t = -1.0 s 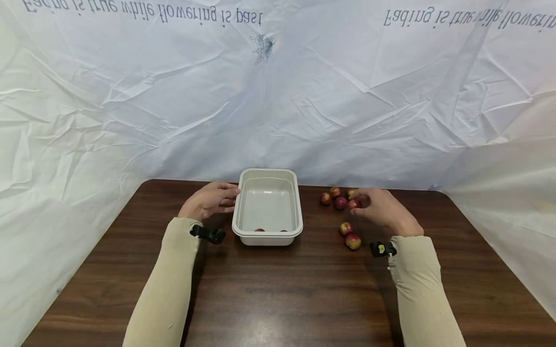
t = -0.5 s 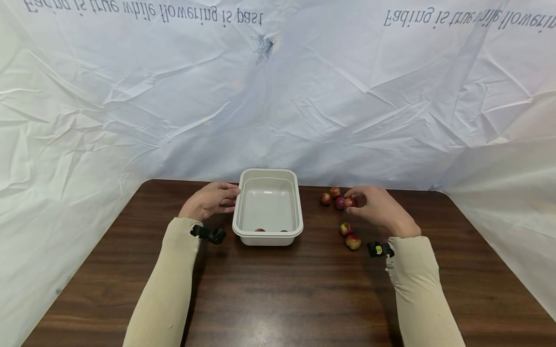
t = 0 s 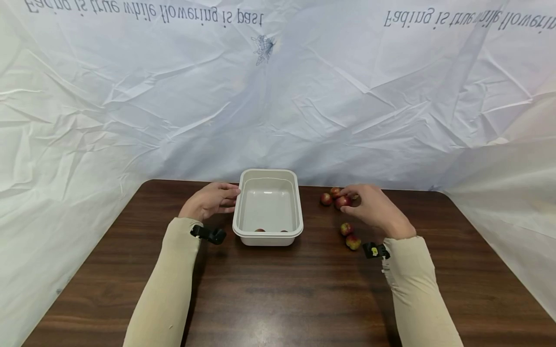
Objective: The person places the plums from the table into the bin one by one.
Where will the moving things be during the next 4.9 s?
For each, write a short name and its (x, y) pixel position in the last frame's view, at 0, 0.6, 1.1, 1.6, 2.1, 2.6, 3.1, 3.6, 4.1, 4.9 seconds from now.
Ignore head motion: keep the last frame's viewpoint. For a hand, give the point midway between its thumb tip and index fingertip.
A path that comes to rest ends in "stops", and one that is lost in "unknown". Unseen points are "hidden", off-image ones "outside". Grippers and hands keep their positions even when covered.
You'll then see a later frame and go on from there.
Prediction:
small red plum: (342, 201) (336, 201) (328, 201) (324, 202) (318, 204) (310, 207) (305, 208) (302, 206) (297, 206) (290, 211)
right hand: (343, 203) (335, 204) (330, 205) (324, 209) (318, 211) (311, 213) (307, 213) (301, 209) (296, 209) (288, 214)

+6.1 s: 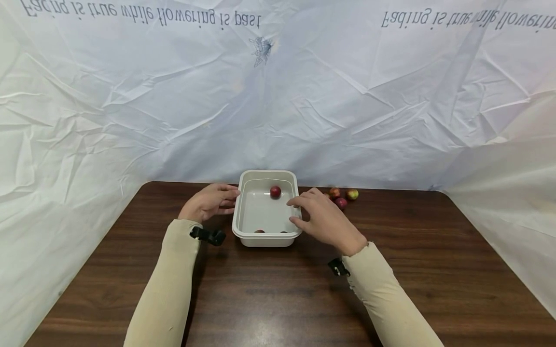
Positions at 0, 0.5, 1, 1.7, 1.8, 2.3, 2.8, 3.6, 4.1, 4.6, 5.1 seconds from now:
right hand: (291, 214) (296, 208) (302, 205) (312, 199) (312, 199) (317, 198) (325, 192) (343, 205) (344, 218) (343, 227) (346, 232)

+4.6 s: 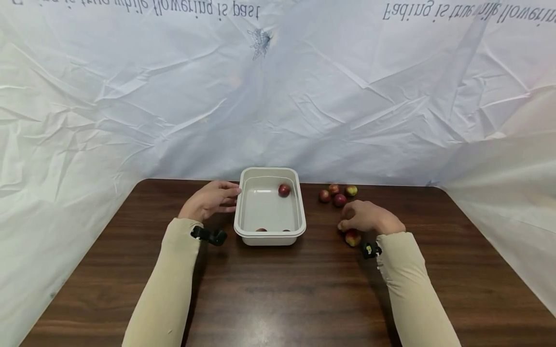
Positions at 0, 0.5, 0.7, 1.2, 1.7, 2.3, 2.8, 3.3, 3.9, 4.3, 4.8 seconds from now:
small red and yellow plum: (344, 227) (344, 226) (344, 225) (344, 221) (342, 214) (338, 207) (333, 201) (324, 199) (311, 200) (301, 197) (293, 202)
right hand: (343, 225) (346, 229) (346, 229) (344, 224) (340, 215) (336, 209) (329, 204) (321, 202) (307, 202) (300, 199) (291, 205)

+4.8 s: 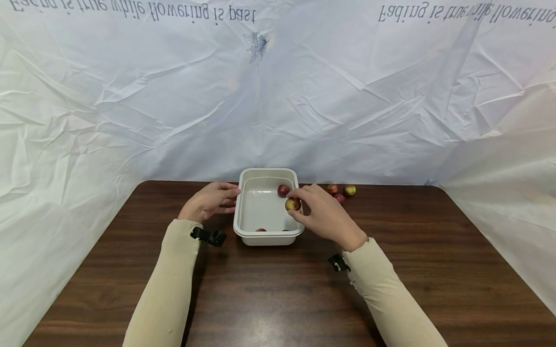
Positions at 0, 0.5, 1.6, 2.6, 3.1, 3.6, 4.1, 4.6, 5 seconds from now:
small red and yellow plum: (293, 204) (287, 210) (290, 217) (261, 202) stops
right hand: (290, 207) (284, 213) (286, 220) (289, 217) (305, 210) (320, 209) (330, 206) (338, 211) (342, 219)

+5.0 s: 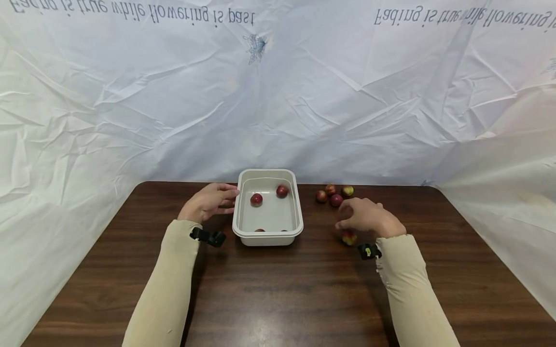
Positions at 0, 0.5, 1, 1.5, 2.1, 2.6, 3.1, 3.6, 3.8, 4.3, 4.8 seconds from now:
larger red and yellow plum: (349, 237) (349, 237) (349, 238) (348, 238) (346, 234) (343, 223) (338, 213) (332, 205) (329, 202) (321, 197) (310, 197)
right hand: (340, 221) (343, 231) (347, 238) (348, 240) (346, 237) (340, 227) (337, 217) (330, 209) (325, 205) (318, 200) (309, 199)

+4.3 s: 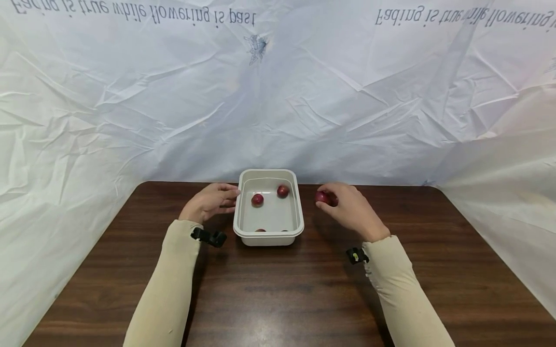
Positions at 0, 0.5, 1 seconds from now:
larger red and yellow plum: (322, 198) (311, 197) (298, 196)
right hand: (319, 200) (310, 200) (297, 198)

